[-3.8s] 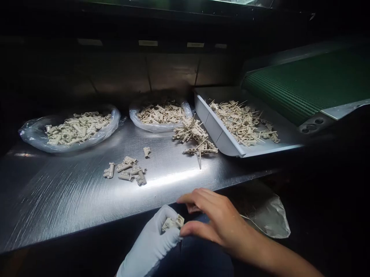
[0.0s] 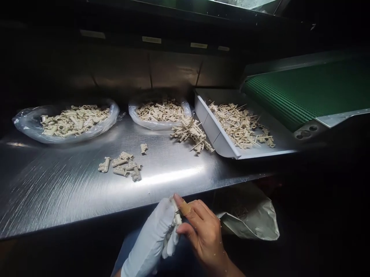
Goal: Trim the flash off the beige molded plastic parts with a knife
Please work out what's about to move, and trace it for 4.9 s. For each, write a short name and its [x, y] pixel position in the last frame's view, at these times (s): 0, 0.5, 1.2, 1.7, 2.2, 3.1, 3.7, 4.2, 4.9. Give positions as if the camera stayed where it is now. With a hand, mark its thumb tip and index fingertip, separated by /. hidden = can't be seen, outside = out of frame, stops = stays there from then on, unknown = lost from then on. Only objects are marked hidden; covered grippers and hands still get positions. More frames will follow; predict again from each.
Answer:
beige molded plastic part: [177, 215] [174, 215] [180, 215] [176, 214] [175, 217] [173, 228] [174, 229] [171, 213] [170, 220]
left hand: [178, 202]/[180, 218] [178, 200]/[176, 221] [184, 210]/[184, 235] [178, 213]/[175, 229] [176, 218]/[178, 226] [180, 213]/[172, 244] [185, 221]/[171, 244] [174, 204]/[175, 238] [171, 216]/[171, 234]
right hand: [177, 228]/[175, 193] [174, 223]/[171, 193] [185, 219]/[176, 196] [184, 214]/[180, 195] [184, 216]/[181, 194] [183, 223]/[178, 194] [183, 222]/[175, 200] [187, 215]/[176, 203] [184, 217]/[190, 217]

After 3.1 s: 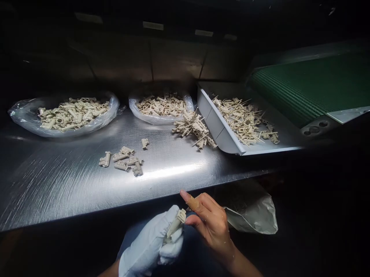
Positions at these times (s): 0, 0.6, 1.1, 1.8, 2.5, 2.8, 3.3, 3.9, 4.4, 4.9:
beige molded plastic part: [176, 224] [177, 225] [175, 210] [173, 216] [173, 217] [174, 220] [171, 216] [170, 213] [169, 213] [167, 215]
slim utility knife: hidden hidden hidden [200, 215] [198, 215] [197, 216] [199, 216] [199, 215] [196, 216] [222, 200]
left hand: [184, 209]/[175, 239] [189, 217]/[174, 239] [177, 201]/[178, 234] [175, 212]/[174, 229] [174, 212]/[175, 227] [176, 214]/[176, 230] [172, 212]/[176, 224] [174, 209]/[175, 220] [172, 206]/[172, 223] [177, 210]/[170, 224]
right hand: [188, 220]/[182, 190] [187, 218]/[179, 196] [192, 212]/[180, 199] [188, 213]/[193, 213] [187, 216]/[194, 214] [187, 216]/[194, 216] [187, 214]/[192, 215] [190, 214]/[192, 215] [190, 218]/[186, 215] [196, 211]/[186, 210]

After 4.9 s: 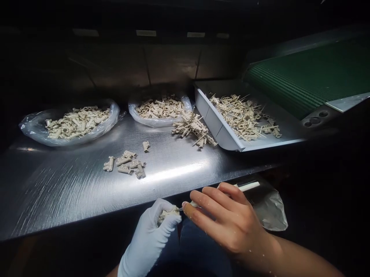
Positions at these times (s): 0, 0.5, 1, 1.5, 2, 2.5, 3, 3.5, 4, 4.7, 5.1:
beige molded plastic part: [169, 215] [169, 214] [178, 216] [174, 207] [175, 209] [177, 211] [179, 211] [179, 208] [180, 212] [178, 215] [177, 214]
slim utility knife: [220, 196] [218, 195] [197, 209] hidden hidden hidden hidden [204, 204] [228, 200] [234, 207] [210, 205]
right hand: [195, 208]/[186, 208] [196, 206]/[187, 205] [182, 215]/[178, 207] [191, 208]/[181, 190] [188, 210]/[182, 189] [189, 213]/[182, 190] [189, 213]/[181, 192] [190, 204]/[188, 211] [194, 204]/[189, 194] [192, 204]/[201, 219] [193, 204]/[197, 211]

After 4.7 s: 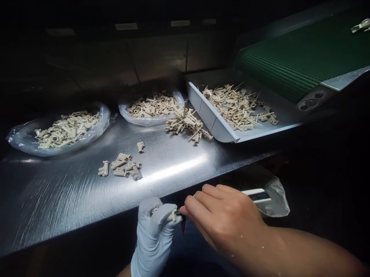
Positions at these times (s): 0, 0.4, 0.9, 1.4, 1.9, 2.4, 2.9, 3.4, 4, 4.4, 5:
beige molded plastic part: [170, 216] [170, 215] [170, 217] [172, 214] [170, 206] [138, 159] stops
beige molded plastic part: hidden hidden hidden hidden hidden hidden [171, 205] [173, 213] [174, 212] [175, 206] [176, 216]
slim utility knife: [228, 202] [205, 202] [203, 205] [193, 204] [207, 225] [197, 217] [202, 211] hidden hidden hidden hidden
left hand: [166, 212]/[174, 210] [171, 211]/[179, 205] [169, 213]/[179, 211] [175, 208]/[181, 222] [171, 207]/[179, 201] [145, 176]/[145, 163] [181, 206]/[179, 200] [174, 196]/[181, 213] [177, 194]/[179, 217] [177, 199]/[177, 214] [184, 206]/[175, 229]
right hand: [186, 203]/[196, 217] [188, 202]/[192, 209] [187, 205]/[189, 213] [181, 205]/[186, 212] [193, 215]/[184, 222] [176, 211]/[172, 209] [179, 209]/[180, 202] [177, 224]/[168, 191] [175, 219]/[169, 190] [187, 206]/[178, 181] [181, 212]/[169, 197]

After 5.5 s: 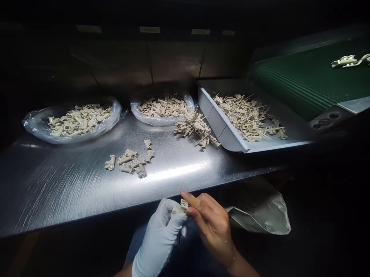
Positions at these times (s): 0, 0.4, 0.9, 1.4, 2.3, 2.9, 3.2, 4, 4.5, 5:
beige molded plastic part: [180, 209] [179, 209] [179, 210] [180, 211] [174, 210] [169, 209] [172, 211] [165, 212] [167, 215] [168, 220]
slim utility knife: hidden hidden hidden hidden hidden [226, 202] [236, 203] [216, 201] [202, 203] [203, 208]
right hand: [189, 208]/[182, 191] [190, 210]/[186, 190] [190, 210]/[184, 189] [191, 213]/[185, 188] [189, 211]/[179, 195] [192, 207]/[184, 190] [192, 205]/[192, 208] [188, 200]/[194, 208] [189, 203]/[191, 207] [187, 211]/[189, 216]

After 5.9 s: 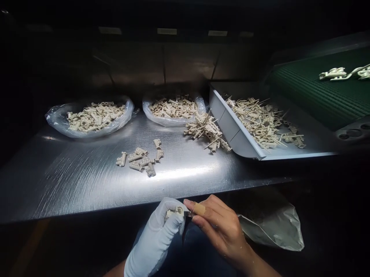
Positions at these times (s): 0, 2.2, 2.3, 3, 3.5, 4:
beige molded plastic part: [175, 213] [184, 222] [188, 220] [178, 211] stops
slim utility knife: [195, 215] [212, 223] [214, 223] hidden hidden hidden
left hand: [180, 207]/[182, 223] [183, 208]/[187, 214] unknown
right hand: [195, 217]/[184, 202] [190, 223]/[182, 210] [194, 218]/[186, 210] [193, 213]/[187, 189] [192, 215]/[183, 196] [192, 219]/[184, 197]

